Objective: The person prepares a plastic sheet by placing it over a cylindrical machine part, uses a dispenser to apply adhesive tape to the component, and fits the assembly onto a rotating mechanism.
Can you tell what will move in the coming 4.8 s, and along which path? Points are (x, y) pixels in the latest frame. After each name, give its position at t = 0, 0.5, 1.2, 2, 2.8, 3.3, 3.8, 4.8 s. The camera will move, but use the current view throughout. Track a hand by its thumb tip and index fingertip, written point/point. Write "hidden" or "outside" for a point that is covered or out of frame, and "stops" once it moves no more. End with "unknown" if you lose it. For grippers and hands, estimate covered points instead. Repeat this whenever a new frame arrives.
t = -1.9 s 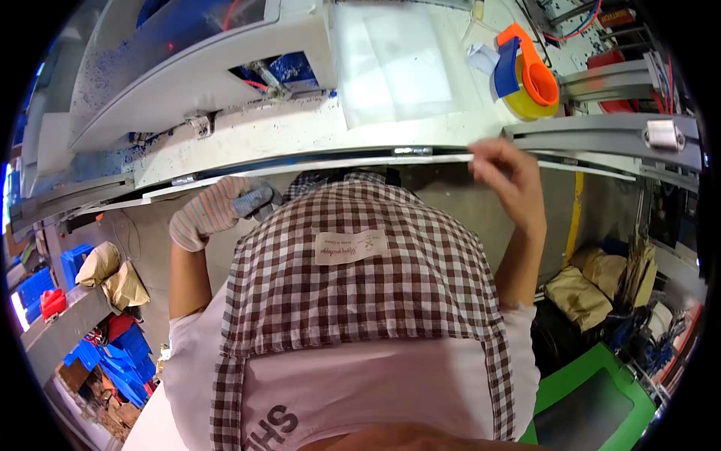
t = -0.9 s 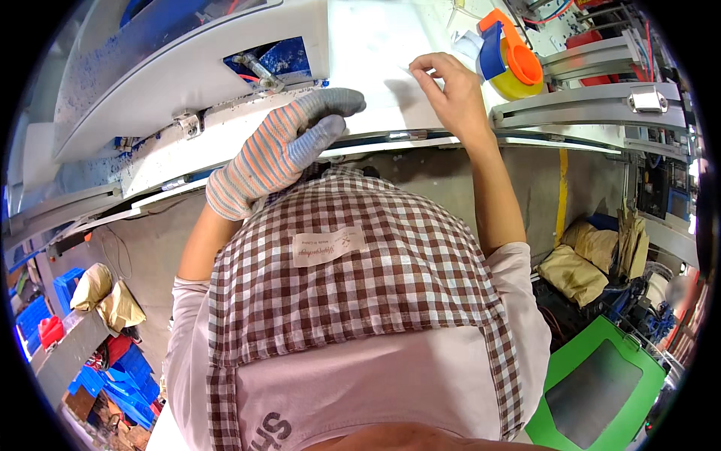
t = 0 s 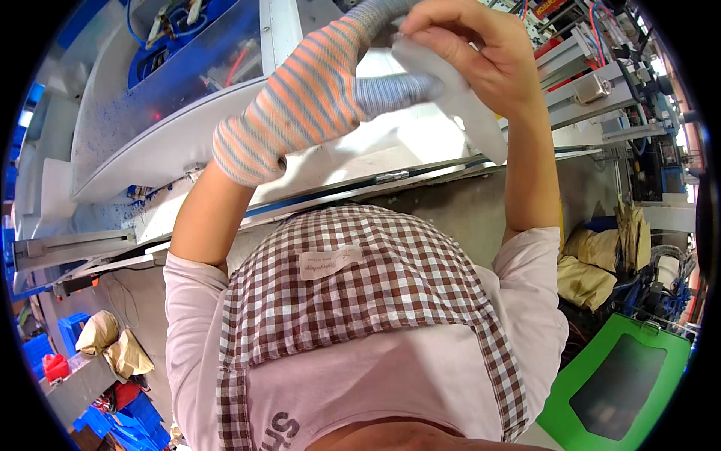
translucent plastic sheet with center hole: (453, 96) (442, 99) (431, 164) (411, 183) (435, 184) (451, 185) (419, 181) (353, 150)
striped knit work glove: (310, 96) (327, 74) (298, 166) (267, 196) (384, 194) (205, 208) (210, 184) (207, 184)
left hand: (430, 90)/(418, 11) (439, 72)/(418, 81) (231, 109)/(402, 106) (225, 170)/(338, 157) (274, 270)/(256, 154) (196, 217)/(207, 198) (210, 205)/(222, 182) (312, 183)/(318, 159)
right hand: (422, 30)/(415, 22) (420, 13)/(418, 1) (403, 132)/(402, 126) (386, 160)/(401, 153) (443, 241)/(456, 204) (525, 151)/(507, 133) (475, 139)/(466, 124) (344, 128)/(327, 111)

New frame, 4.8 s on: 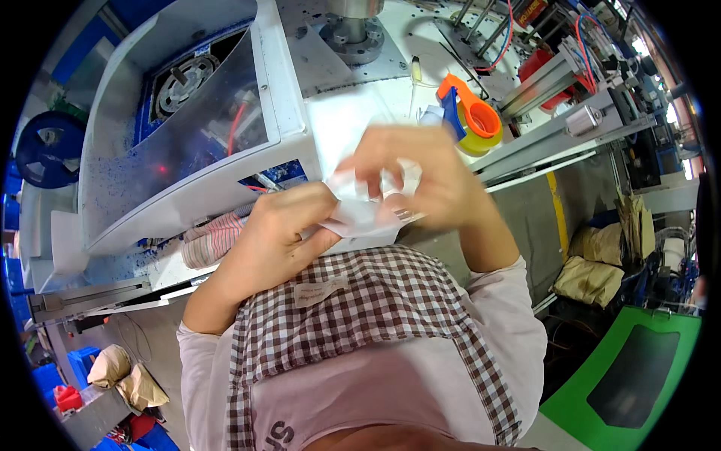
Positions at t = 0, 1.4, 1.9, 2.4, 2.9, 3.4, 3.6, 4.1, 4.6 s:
translucent plastic sheet with center hole: (370, 209) (383, 246) (387, 246) (384, 242) (382, 245) (379, 244) (379, 243) (381, 241) (374, 238)
small blade tool with yellowish handle: (416, 69) (405, 41) outside outside outside outside outside outside outside
left hand: (330, 239)/(335, 217) (340, 277)/(341, 253) (343, 277)/(344, 255) (345, 274)/(346, 255) (341, 273)/(344, 258) (340, 276)/(343, 260) (341, 274)/(343, 259) (344, 273)/(346, 257) (340, 269)/(343, 253)
right hand: (365, 199)/(344, 178) (411, 39)/(411, 35) outside outside outside outside outside outside outside

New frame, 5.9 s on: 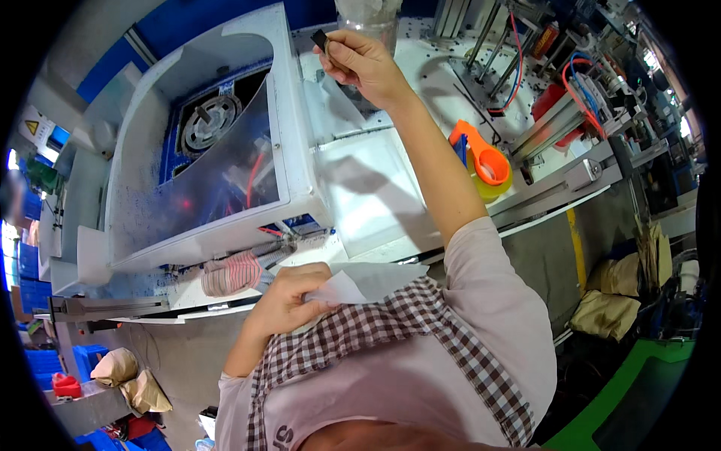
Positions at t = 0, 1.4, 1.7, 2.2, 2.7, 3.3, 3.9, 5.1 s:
translucent plastic sheet with center hole: (366, 282) (336, 199) (351, 164) (377, 127) (380, 116) (400, 167) (397, 199) (383, 215)
small blade tool with yellowish handle: (326, 46) (436, 103) stops
left hand: (335, 308)/(337, 297) (319, 173)/(327, 158) (307, 126)/(317, 111) (302, 95)/(325, 94) (302, 76)/(336, 82) (366, 192)/(378, 179) (347, 202)/(370, 183) (348, 211)/(360, 192)
right hand: (342, 41)/(327, 44) (421, 60)/(414, 46) (391, 96)/(385, 54) (403, 52)/(397, 21) (416, 40)/(412, 13) (410, 57)/(404, 50) (382, 19)/(397, 11) (433, 17)/(419, 13)

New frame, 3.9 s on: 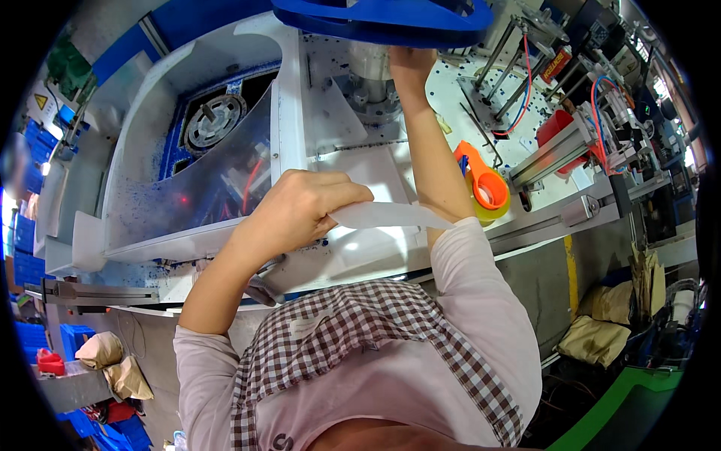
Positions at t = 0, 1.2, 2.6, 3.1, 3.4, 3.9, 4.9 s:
translucent plastic sheet with center hole: (389, 215) (378, 229) (383, 226) (380, 226) (389, 230) (430, 136) (390, 27)
crumpled clear plastic film: hidden hidden (381, 0) (370, 26) (482, 67) (468, 74) (440, 91)
left hand: (339, 215)/(363, 198) (340, 224)/(352, 206) (347, 230)/(362, 212) (342, 223)/(364, 209) (347, 226)/(373, 212) (423, 106)/(421, 114) outside/(367, 0)
right hand: (391, 30)/(407, 23) (443, 31)/(429, 26) outside (361, 17)/(366, 10) (485, 25)/(485, 32) (443, 58)/(452, 59) outside

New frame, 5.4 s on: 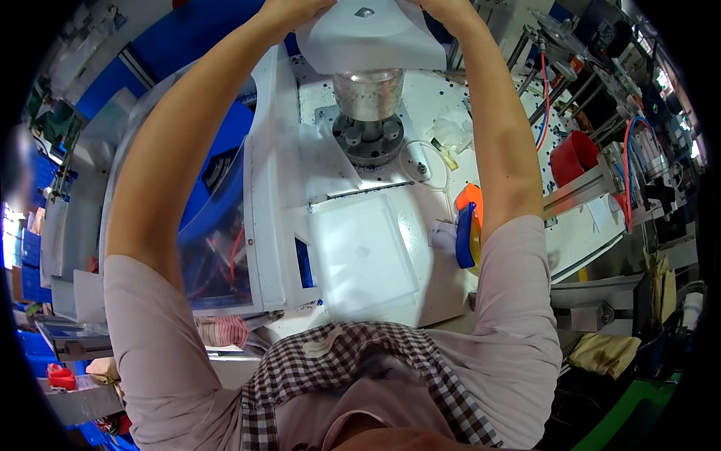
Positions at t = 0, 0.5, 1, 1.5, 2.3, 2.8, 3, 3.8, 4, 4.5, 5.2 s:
translucent plastic sheet with center hole: (366, 28) (350, 60) (375, 54) (370, 48) (360, 37) (360, 37) (360, 37) (374, 31) stops
white cord loop: (425, 165) (425, 165) (414, 150) (476, 97) (390, 35) (393, 29) (394, 26) (403, 27) stops
left hand: (329, 1)/(325, 10) (322, 11)/(320, 23) (327, 22)/(321, 25) (393, 52)/(386, 53) outside outside outside (336, 4)/(336, 1) (337, 6)/(339, 2) (343, 6)/(345, 3) (352, 14)/(348, 9)
right hand: outside (430, 45)/(435, 41) (415, 151)/(421, 148) (500, 82)/(487, 89) outside outside outside (401, 4)/outside (402, 5)/outside (399, 6)/(390, 2) (394, 9)/(392, 8)

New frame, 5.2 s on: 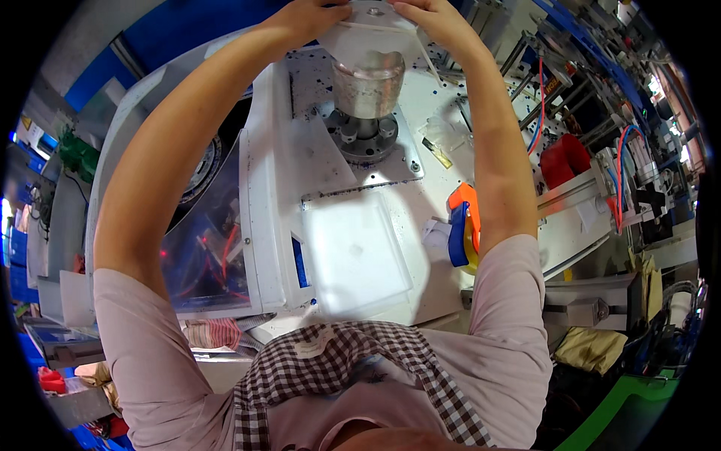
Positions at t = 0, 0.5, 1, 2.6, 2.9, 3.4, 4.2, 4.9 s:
white cord loop: (410, 32) (412, 33) (416, 40) (420, 57) (431, 60) (411, 40) stops
left hand: (350, 11)/(346, 6) (362, 16)/(342, 7) (363, 16)/(350, 4) (326, 10)/(349, 2) (332, 12)/(355, 8) (321, 2)/outside (347, 26)/(331, 8) (347, 29)/(337, 9)
right hand: (395, 9)/(393, 7) (389, 26)/(396, 5) (384, 31)/(398, 10) (359, 40)/(391, 23) (375, 39)/(393, 11) (424, 16)/(382, 13) (417, 50)/(413, 19) (380, 44)/(412, 17)

